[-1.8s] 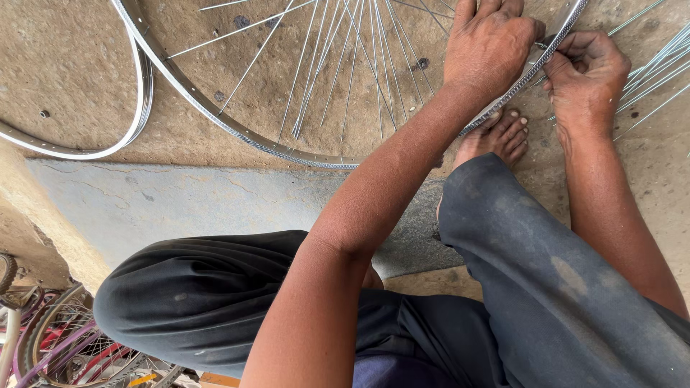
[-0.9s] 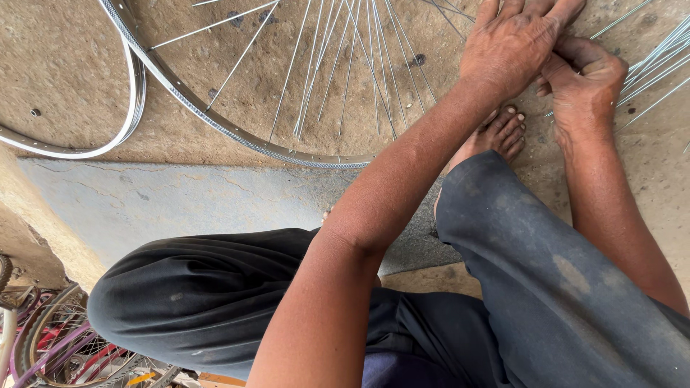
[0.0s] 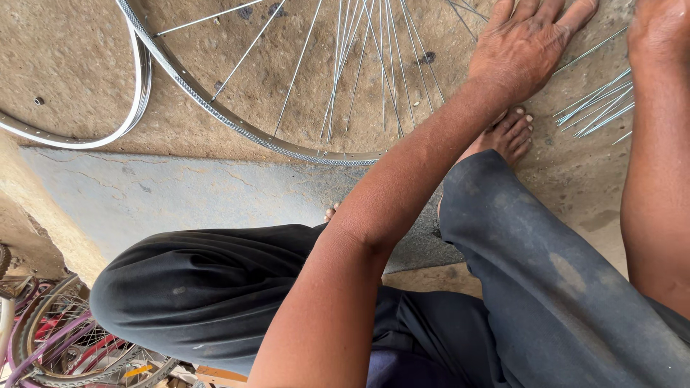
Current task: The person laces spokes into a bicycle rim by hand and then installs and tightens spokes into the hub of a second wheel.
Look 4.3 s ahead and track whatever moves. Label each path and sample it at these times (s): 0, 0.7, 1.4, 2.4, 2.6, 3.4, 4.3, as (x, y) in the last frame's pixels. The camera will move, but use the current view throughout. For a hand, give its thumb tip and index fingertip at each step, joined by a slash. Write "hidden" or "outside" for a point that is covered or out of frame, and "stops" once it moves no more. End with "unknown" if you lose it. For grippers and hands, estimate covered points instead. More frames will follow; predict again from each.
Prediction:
silver bicycle wheel with hub and spokes: (350, 52) (347, 54) (339, 49) (342, 50) (341, 51) (371, 58) (376, 63)
left hand: (553, 26)/outside (545, 38)/(574, 1) (547, 15)/outside (535, 34)/(538, 28) (536, 34)/(537, 31) (582, 27)/(574, 8) (623, 35)/(623, 16)
right hand: outside (613, 50)/(608, 41) (561, 61)/(562, 48) (554, 47)/(560, 40) (552, 46)/(557, 38) (614, 42)/(611, 32) (639, 52)/(618, 46)

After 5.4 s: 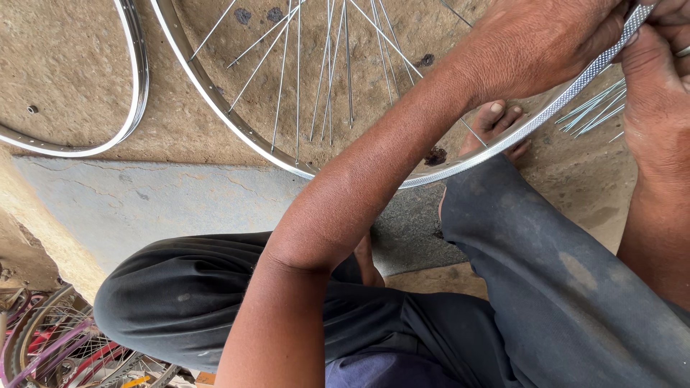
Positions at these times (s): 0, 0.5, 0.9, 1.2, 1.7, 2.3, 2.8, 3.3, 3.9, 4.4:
silver bicycle wheel with hub and spokes: (377, 63) (358, 58) (371, 57) (389, 55) (386, 52) (383, 52) (377, 56) (364, 56) (383, 67) (384, 67)
left hand: (633, 28)/(624, 15) (518, 23)/outside (433, 47)/(382, 30) (362, 21)/(327, 14) outside/(360, 7) (380, 25)/(389, 30) (360, 53)/(316, 47) (426, 55)/(415, 11) (552, 87)/(560, 63) (551, 92)/(561, 68)
right hand: (637, 42)/(621, 37) outside unknown

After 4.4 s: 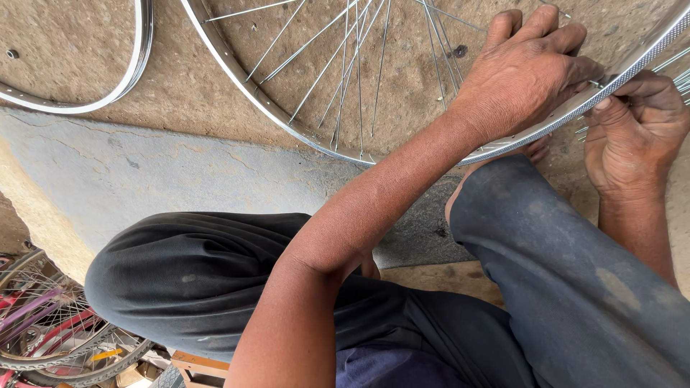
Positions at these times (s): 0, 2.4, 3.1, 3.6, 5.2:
silver bicycle wheel with hub and spokes: (410, 48) (398, 42) (408, 51) (406, 50) (392, 39)
right hand: (597, 96)/(615, 93) (633, 70)/(643, 68) (644, 63)/(654, 63) (649, 55)/(653, 60) outside/(665, 4)

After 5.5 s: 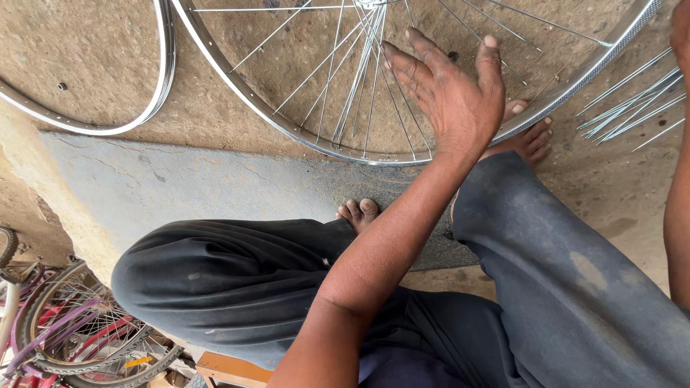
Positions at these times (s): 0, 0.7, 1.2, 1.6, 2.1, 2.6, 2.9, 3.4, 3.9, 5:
left hand: (485, 43)/(402, 33) (427, 29)/(347, 37) (476, 54)/(407, 40) (464, 75)/(397, 72) (478, 78)/(441, 47) (539, 70)/(548, 52) (565, 74)/(572, 59) (574, 75)/(575, 57) (567, 77)/(585, 55) (606, 76)/(639, 33)

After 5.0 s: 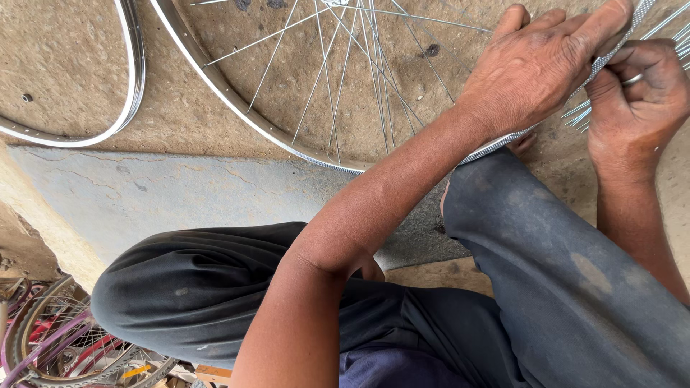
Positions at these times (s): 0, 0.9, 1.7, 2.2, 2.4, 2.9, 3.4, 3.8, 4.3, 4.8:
silver bicycle wheel with hub and spokes: (377, 45) (357, 39) (355, 39) (350, 39) (348, 42) (348, 44) (357, 43) (368, 47) (374, 52) (379, 51)
small clear plastic bag of spoke nipples: hidden hidden outside (672, 37) (657, 33) hidden hidden hidden hidden hidden
left hand: (592, 57)/(623, 10) (600, 18)/outside outside (600, 1)/outside outside (524, 72)/(531, 45) (571, 31)/(575, 15) (591, 49)/(597, 26) (595, 45)/(601, 27) (629, 30)/outside
right hand: (593, 69)/(609, 63) (683, 15)/outside (678, 47)/outside (657, 65)/(675, 49) (642, 45)/(645, 36) (613, 57)/(639, 39) (598, 34)/(610, 34) (608, 61)/(624, 54) (615, 53)/(624, 44) (622, 48)/(625, 44)

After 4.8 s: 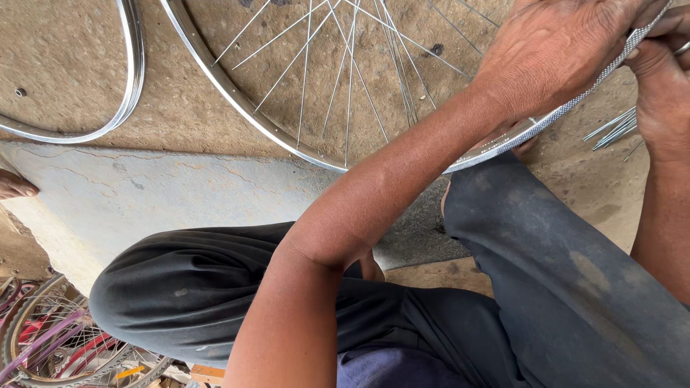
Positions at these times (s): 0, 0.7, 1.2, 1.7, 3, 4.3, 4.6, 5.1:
silver bicycle wheel with hub and spokes: (383, 48) (383, 50) (380, 47) (396, 50) hidden outside (468, 10) outside
left hand: (635, 30)/outside (627, 34)/outside (630, 41)/outside (617, 51)/outside outside (586, 249)/(599, 200) (584, 310)/(588, 234) (427, 119)/(342, 8)
right hand: (628, 48)/(631, 44) (629, 55)/(638, 40) (641, 55)/(642, 44) (644, 57)/(637, 53) (640, 91)/(609, 89) (537, 42)/outside outside (424, 44)/(427, 22)

